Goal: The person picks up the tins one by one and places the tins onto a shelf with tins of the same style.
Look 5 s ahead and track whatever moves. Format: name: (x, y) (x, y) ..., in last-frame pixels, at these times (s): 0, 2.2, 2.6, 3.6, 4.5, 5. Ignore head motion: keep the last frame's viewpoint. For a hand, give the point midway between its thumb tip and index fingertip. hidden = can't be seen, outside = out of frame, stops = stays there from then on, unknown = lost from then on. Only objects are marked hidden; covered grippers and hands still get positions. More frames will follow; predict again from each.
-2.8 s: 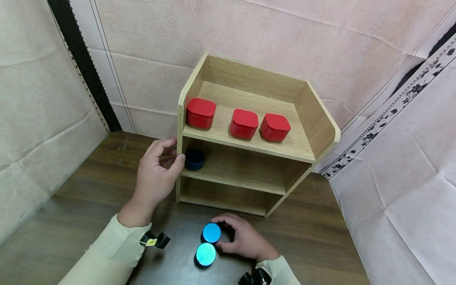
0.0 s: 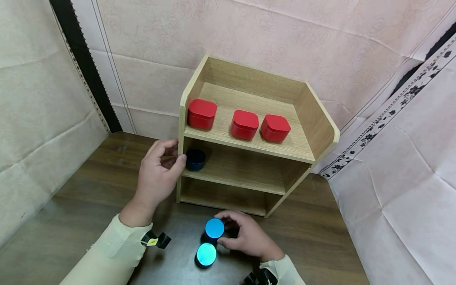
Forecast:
round blue tin: (214, 230) (229, 203) (233, 192) (233, 176) (232, 168) (231, 168)
right hand: (215, 229) (230, 204) (234, 192) (235, 176) (234, 168) (233, 169)

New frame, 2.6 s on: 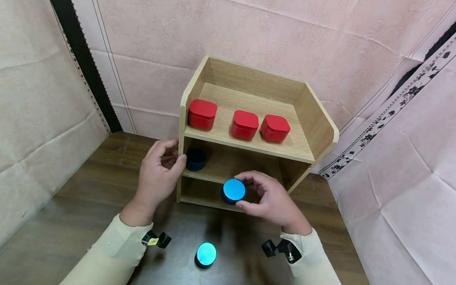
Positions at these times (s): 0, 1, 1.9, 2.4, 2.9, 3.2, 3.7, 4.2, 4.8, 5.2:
round blue tin: (233, 192) (233, 176) (232, 168) stops
right hand: (234, 192) (235, 176) (234, 168) stops

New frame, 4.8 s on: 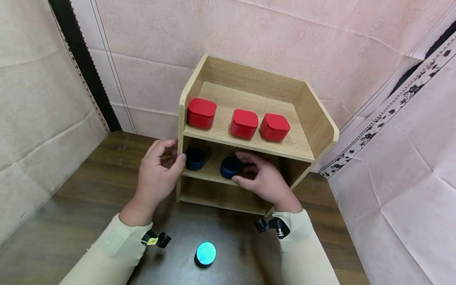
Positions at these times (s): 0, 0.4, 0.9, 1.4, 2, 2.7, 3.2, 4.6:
right hand: (234, 167) (236, 168) (239, 177) (237, 194) (227, 212) (214, 229) (211, 235) (204, 255)

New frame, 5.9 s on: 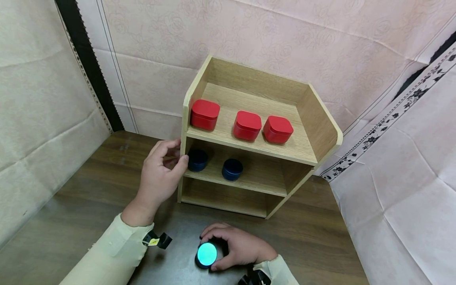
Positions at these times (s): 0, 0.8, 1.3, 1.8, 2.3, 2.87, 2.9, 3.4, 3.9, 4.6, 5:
round blue tin: (207, 255) (207, 252) (212, 243) (219, 234) (229, 222) (241, 208) (242, 207) (251, 194) (256, 180) (260, 171) (257, 172)
right hand: (204, 256) (205, 252) (210, 245) (217, 234) (226, 221) (239, 206) (240, 205) (249, 191) (255, 178) (258, 170) (256, 171)

